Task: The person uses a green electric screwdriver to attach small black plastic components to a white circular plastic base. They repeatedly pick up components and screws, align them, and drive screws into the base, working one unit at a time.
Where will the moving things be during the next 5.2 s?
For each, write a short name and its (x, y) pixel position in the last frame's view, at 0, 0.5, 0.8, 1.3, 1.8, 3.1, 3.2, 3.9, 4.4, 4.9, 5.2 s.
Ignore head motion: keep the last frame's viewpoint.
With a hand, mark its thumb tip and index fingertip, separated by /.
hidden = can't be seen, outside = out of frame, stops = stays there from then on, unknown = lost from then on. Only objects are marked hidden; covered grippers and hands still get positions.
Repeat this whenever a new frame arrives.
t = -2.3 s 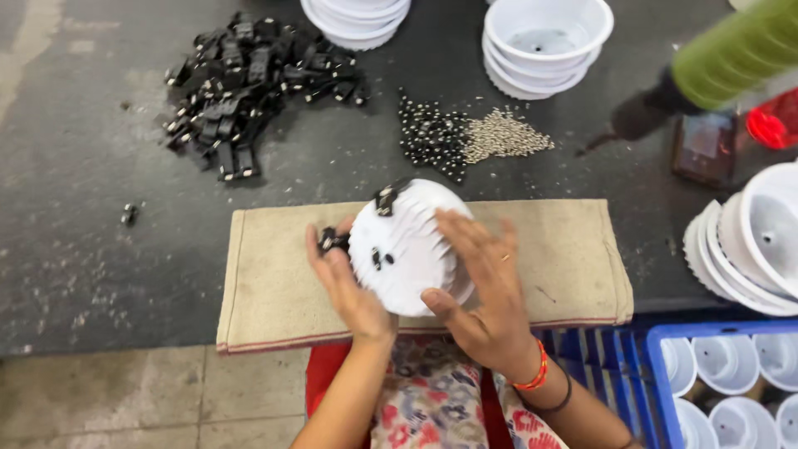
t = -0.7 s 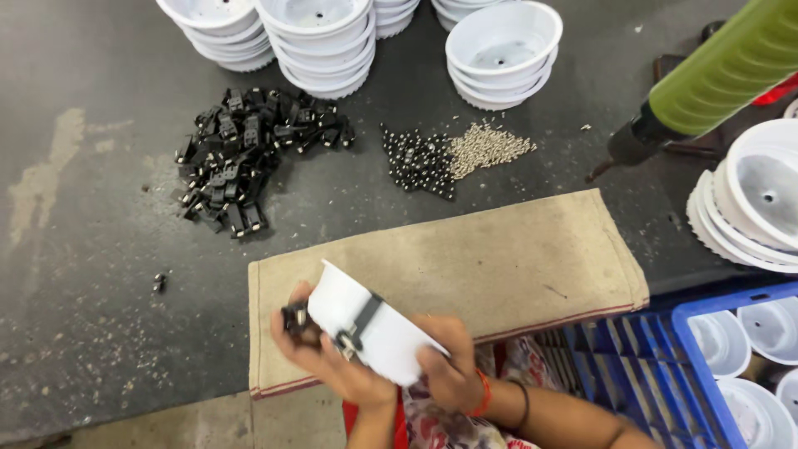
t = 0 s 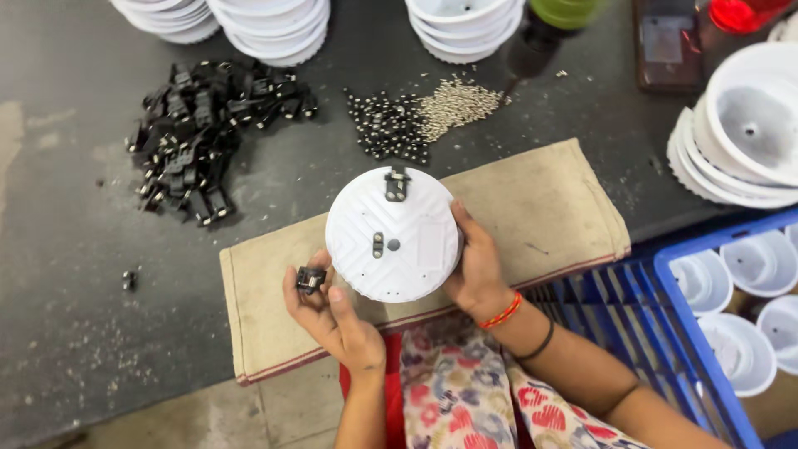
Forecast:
black plastic spring clip: (309, 279) (332, 280) (350, 291) (390, 284) (404, 305) (431, 327) (432, 328) (431, 271) (435, 274) (436, 276) (430, 266)
left hand: (334, 287)/(290, 269) (350, 291)/(317, 268) (344, 299)/(343, 282) (386, 294)/(388, 266) (396, 316)/(401, 286) (428, 340)/(426, 317) (426, 344)/(427, 314) (446, 279)/(410, 269) (442, 277)/(405, 294) (436, 285)/(439, 307) (435, 275)/(451, 301)
right hand: (456, 207)/(419, 204) (444, 197)/(433, 189) (450, 211)/(462, 183) (416, 299)/(413, 260) (412, 324)/(404, 280) (447, 338)/(449, 322) (448, 341)/(450, 325) (444, 298)/(453, 290) (447, 305)/(463, 311) (445, 314)/(459, 300) (528, 137)/(516, 135)

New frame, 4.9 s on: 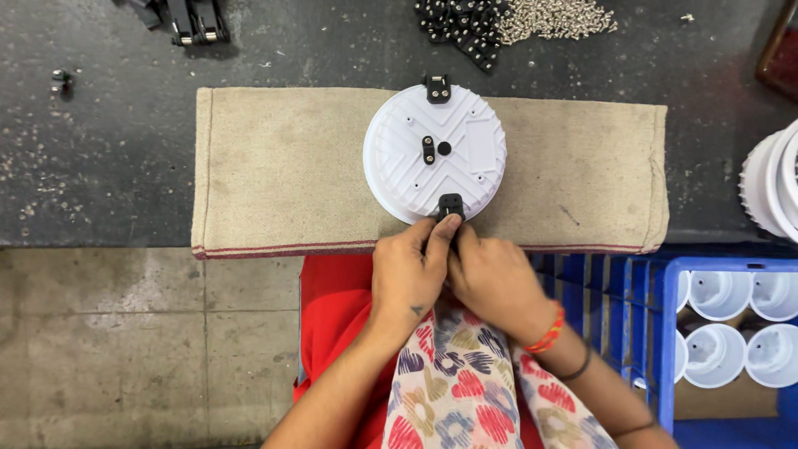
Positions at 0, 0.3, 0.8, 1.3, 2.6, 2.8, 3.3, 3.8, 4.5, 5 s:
black plastic spring clip: (450, 208) (451, 195) (451, 194) (454, 194) stops
small silver screw: hidden hidden (559, 53) (524, 111) hidden hidden (457, 181) stops
small silver screw: hidden hidden hidden hidden hidden hidden hidden (581, 53) (449, 183) (452, 180)
left hand: (452, 219)/(443, 242) (454, 208)/(458, 240) (453, 203)/(459, 237) (455, 205)/(461, 238) (458, 203)/(459, 235) (457, 202)/(460, 236) (455, 202)/(458, 239) (453, 205)/(456, 240) (459, 202)/(459, 239) (461, 201)/(459, 244)
right hand: (444, 250)/(463, 241) (624, 82)/(611, 74) (572, 47)/(572, 39) (540, 105)/(558, 90) (490, 206)/(480, 205) (492, 209)/(479, 208) (637, 45)/(632, 36) (586, 57)/(585, 45) (461, 186)/(455, 177) (463, 182)/(460, 170)

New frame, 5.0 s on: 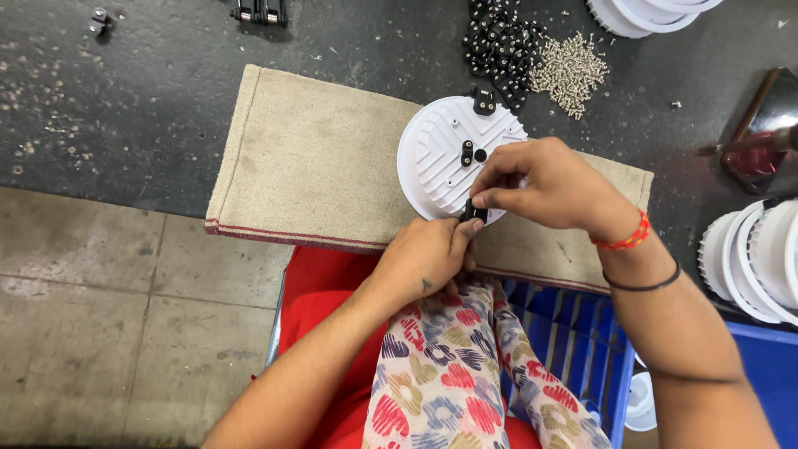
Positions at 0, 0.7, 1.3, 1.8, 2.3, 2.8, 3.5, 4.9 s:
green electric screwdriver: (754, 143) (754, 143) (754, 143) (705, 161) (660, 176) (651, 183) (658, 186) (650, 188)
left hand: (478, 222)/(465, 261) (477, 220)/(463, 262) (472, 222)/(462, 258) (476, 220)/(460, 257) (474, 223)/(460, 256) (479, 222)/(461, 247) (476, 224)/(463, 241) (479, 222)/(461, 252)
right hand: (482, 205)/(480, 194) (480, 200)/(477, 192) (570, 204)/(585, 172) (712, 132)/(738, 90) (670, 140)/(714, 118) (666, 153)/(709, 120) (612, 156)/(679, 140) (637, 156)/(690, 133)

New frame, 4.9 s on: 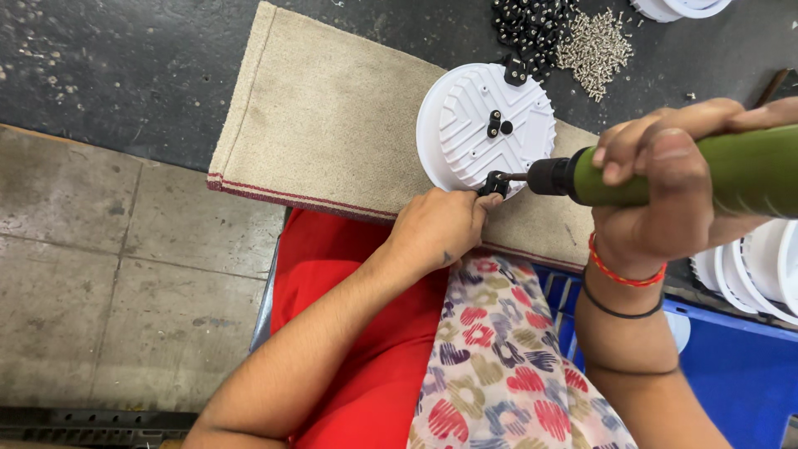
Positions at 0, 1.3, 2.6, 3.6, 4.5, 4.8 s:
green electric screwdriver: (692, 171) outside (750, 146) (641, 147) (753, 148) (737, 150)
left hand: (494, 198)/(470, 228) (481, 195)/(461, 224) (491, 196)/(473, 229) (482, 203)/(483, 199) (492, 197)/(474, 230) (494, 196)/(477, 230)
right hand: (683, 137)/(742, 117) outside outside/(768, 117) (741, 121)/(699, 116) outside/(751, 128) outside/(744, 127)

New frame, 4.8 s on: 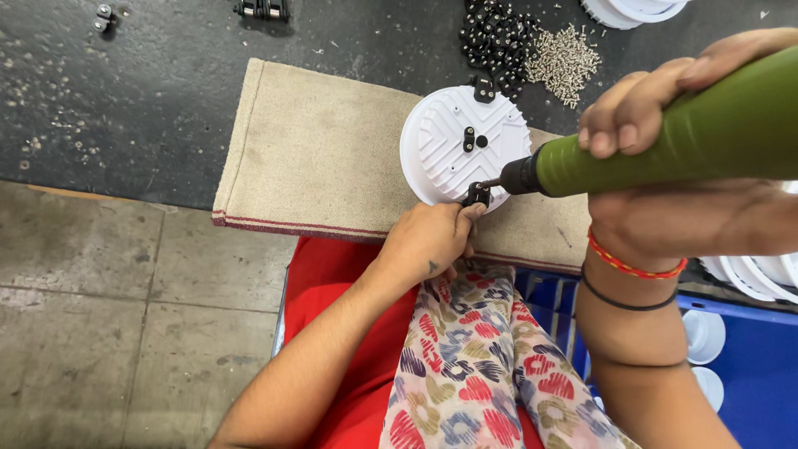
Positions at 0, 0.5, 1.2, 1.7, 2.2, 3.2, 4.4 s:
green electric screwdriver: (673, 137) (661, 143) (718, 128) outside outside outside outside
left hand: (480, 207)/(470, 241) (479, 207)/(466, 245) (474, 207)/(463, 244) (471, 205)/(461, 237) (470, 209)/(460, 238) (474, 217)/(453, 245) (469, 216)/(459, 234)
right hand: outside/(682, 115) outside/(672, 122) outside/(672, 122) outside/(666, 113) outside outside (776, 101)/(765, 65)

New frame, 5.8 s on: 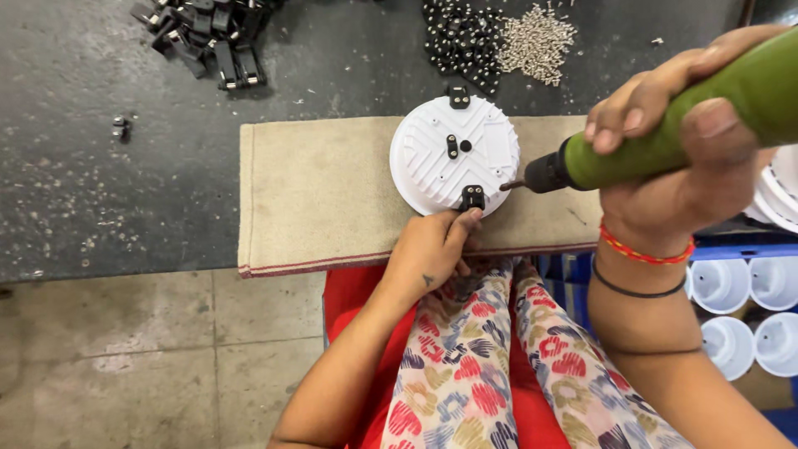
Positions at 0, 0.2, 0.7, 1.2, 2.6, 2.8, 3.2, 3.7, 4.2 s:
green electric screwdriver: (686, 122) (680, 124) (652, 117) (655, 112) (757, 51) (792, 47) (735, 90) (655, 110) (648, 102)
right hand: (707, 109)/(693, 86) (691, 110)/(683, 85) (600, 119)/(624, 90) (623, 100)/(637, 75) (708, 66)/(702, 37) (751, 61)/(739, 32) (705, 87)/(702, 66) (659, 91)/(654, 70) (613, 109)/(624, 70)

